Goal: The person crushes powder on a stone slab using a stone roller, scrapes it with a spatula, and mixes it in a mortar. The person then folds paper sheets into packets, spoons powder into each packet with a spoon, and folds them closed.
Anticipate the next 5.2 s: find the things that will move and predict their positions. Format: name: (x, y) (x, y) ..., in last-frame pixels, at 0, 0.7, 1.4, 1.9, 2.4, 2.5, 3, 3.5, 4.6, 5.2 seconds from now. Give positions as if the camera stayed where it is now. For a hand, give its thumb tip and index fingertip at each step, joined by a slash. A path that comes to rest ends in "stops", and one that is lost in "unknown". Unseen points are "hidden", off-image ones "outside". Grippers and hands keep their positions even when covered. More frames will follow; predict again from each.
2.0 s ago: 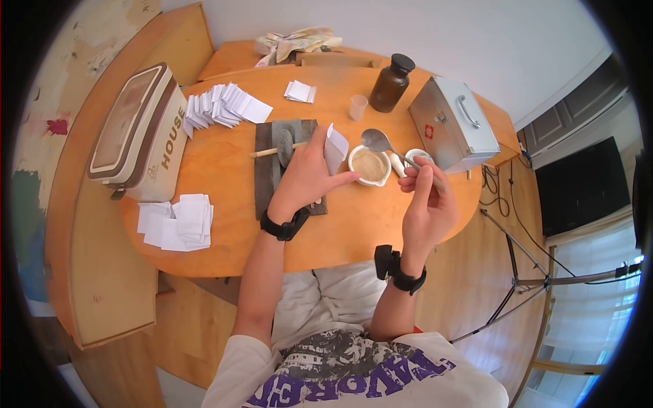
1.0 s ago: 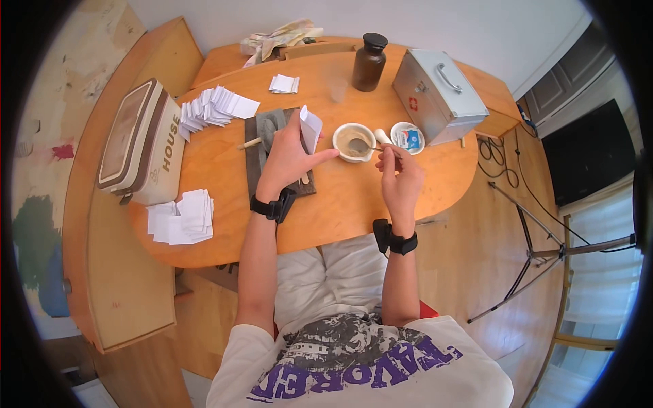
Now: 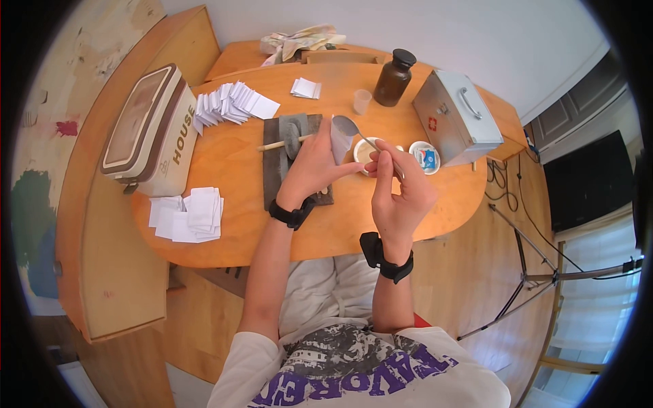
metal spoon: (365, 140) (394, 159) (401, 144) (363, 139) (387, 142) (394, 144) (391, 158) (397, 158) (392, 151) (399, 158)
right hand: (380, 156)/(380, 146) (408, 163)/(404, 158) (430, 147)/(417, 146) (379, 153)/(378, 143) (411, 155)/(406, 147) (423, 154)/(414, 146) (406, 160)/(403, 157) (419, 157)/(410, 157) (411, 152)/(406, 149) (422, 155)/(411, 156)

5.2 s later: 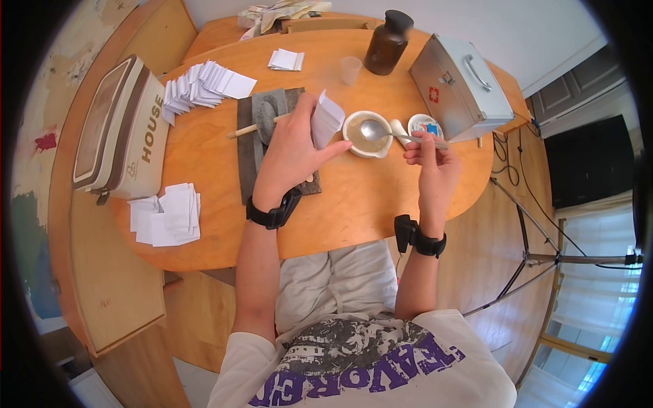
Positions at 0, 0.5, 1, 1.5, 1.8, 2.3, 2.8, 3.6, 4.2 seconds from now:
metal spoon: (398, 136) (382, 112) (398, 119) (387, 143) (395, 138) (400, 105) (359, 122) (388, 142) (422, 161)
white folded paper packet: (326, 119) (326, 120) (325, 117) (325, 118) (326, 118) (327, 119) (324, 121) (320, 114) (301, 121)
left hand: (354, 144)/(322, 102) (353, 146)/(324, 106) (353, 143)/(319, 104) (352, 142)/(321, 110) (355, 144)/(319, 110) (354, 146)/(322, 105) (352, 146)/(320, 99) (336, 128)/(321, 98) (328, 142)/(326, 98)
right hand: (426, 133)/(412, 134) (416, 121)/(405, 115) (429, 126)/(421, 119) (404, 139)/(396, 138) (420, 135)/(408, 137) (438, 105)/(419, 104) (373, 140)/(377, 126) (409, 138)/(401, 136) (450, 139)/(451, 133)

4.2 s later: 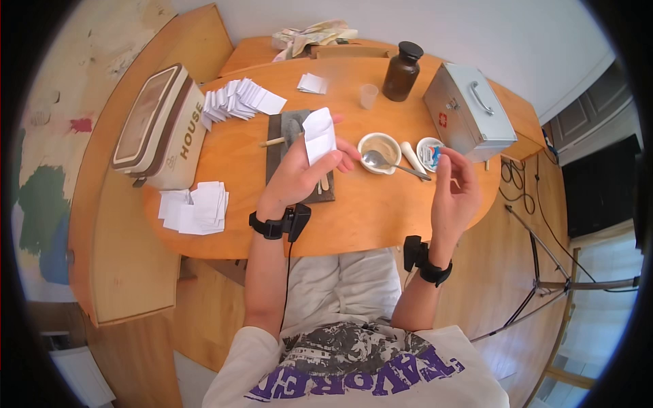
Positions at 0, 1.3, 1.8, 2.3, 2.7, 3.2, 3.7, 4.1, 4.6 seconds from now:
white folded paper packet: (319, 136) (334, 173) (322, 173) (332, 175) (249, 88) (257, 91) hidden hidden hidden
left hand: (339, 153)/(340, 119) (318, 155)/(324, 147) (311, 154)/(315, 149) (315, 161)/(319, 156) (230, 96)/(237, 88) (256, 103)/(252, 101) (267, 112)/(278, 98) (255, 117)/(265, 101) (215, 191)/(200, 184)
right hand: (443, 156)/(446, 151) (345, 148)/(341, 147) (328, 155)/(329, 152) (334, 152)/(333, 150) (363, 128)/(358, 125) (366, 136)/(362, 132) (367, 139)/(363, 135) (364, 141)/(360, 138) (378, 140)/(368, 143)

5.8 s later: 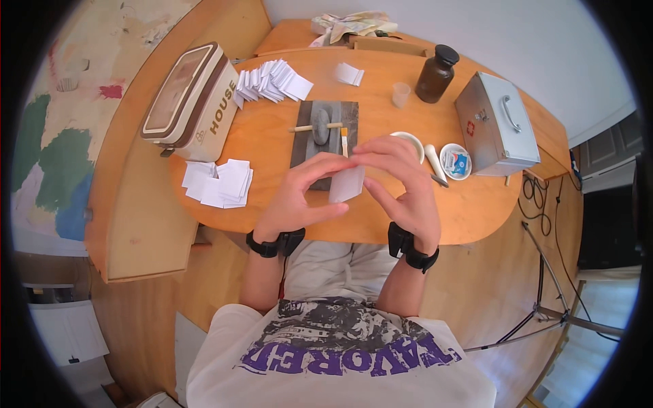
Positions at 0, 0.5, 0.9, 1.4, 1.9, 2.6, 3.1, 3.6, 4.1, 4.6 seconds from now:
metal spoon: (437, 180) (437, 180) (437, 180) (437, 180) (437, 180) (418, 163) (410, 155) (428, 151) (398, 140) (416, 154)
white folded paper packet: (347, 184) (340, 171) (346, 166) (356, 164) (359, 160) (366, 132) stops
left hand: (346, 206)/(353, 165) (342, 173)/(345, 166) (352, 182)/(337, 143) (351, 175)/(344, 142) (353, 170)/(350, 133) (379, 155)/(375, 127) (375, 157)/(370, 131) stops
right hand: (365, 182)/(359, 159) (359, 176)/(362, 165) (357, 170)/(365, 158) (353, 178)/(357, 161) (359, 176)/(366, 159) (438, 165)/(439, 168) (418, 155)/(419, 153) (453, 155)/(445, 154) (416, 155)/(416, 149) (428, 156)/(428, 153)

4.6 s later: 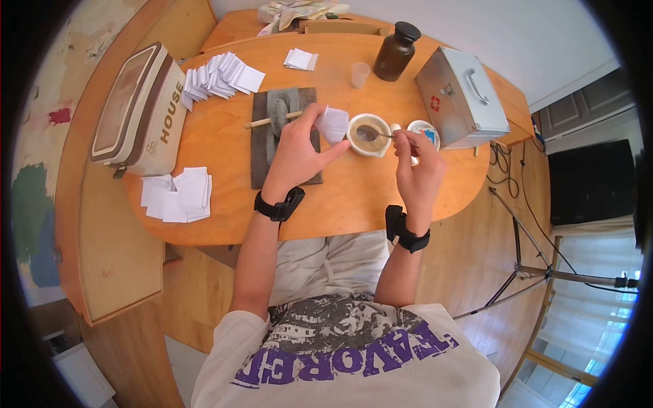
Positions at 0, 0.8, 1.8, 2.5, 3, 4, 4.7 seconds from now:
metal spoon: (386, 136) (403, 129) (377, 123) (386, 141) (400, 129) (373, 123) (390, 132)
right hand: (400, 136)/(400, 134) (436, 133)/(423, 132) (392, 144)/(394, 136) (407, 139)/(400, 139) (435, 134)/(421, 132) (401, 136)/(399, 131) (405, 135)/(403, 131)

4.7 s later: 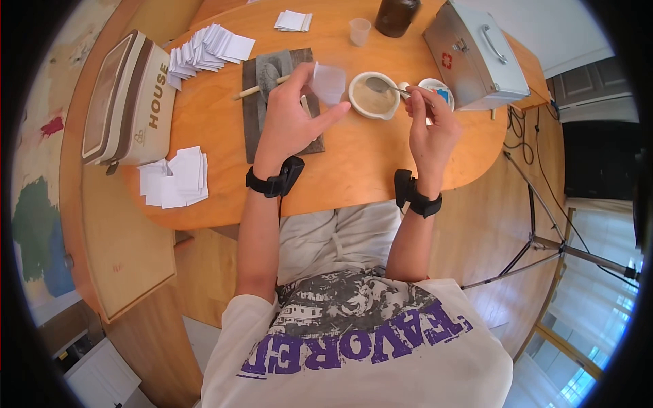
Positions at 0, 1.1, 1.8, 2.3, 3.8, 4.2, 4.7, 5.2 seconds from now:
metal spoon: (398, 91) (404, 74) (382, 80) (361, 81) (398, 101) (395, 71) (364, 81) (386, 98)
right hand: (415, 94)/(413, 90) (448, 81)/(433, 79) (423, 78)/(408, 79) (387, 91)/(383, 85) (426, 97)/(416, 99) (441, 76)/(424, 76) (399, 97)/(395, 91) (405, 98)/(403, 95)

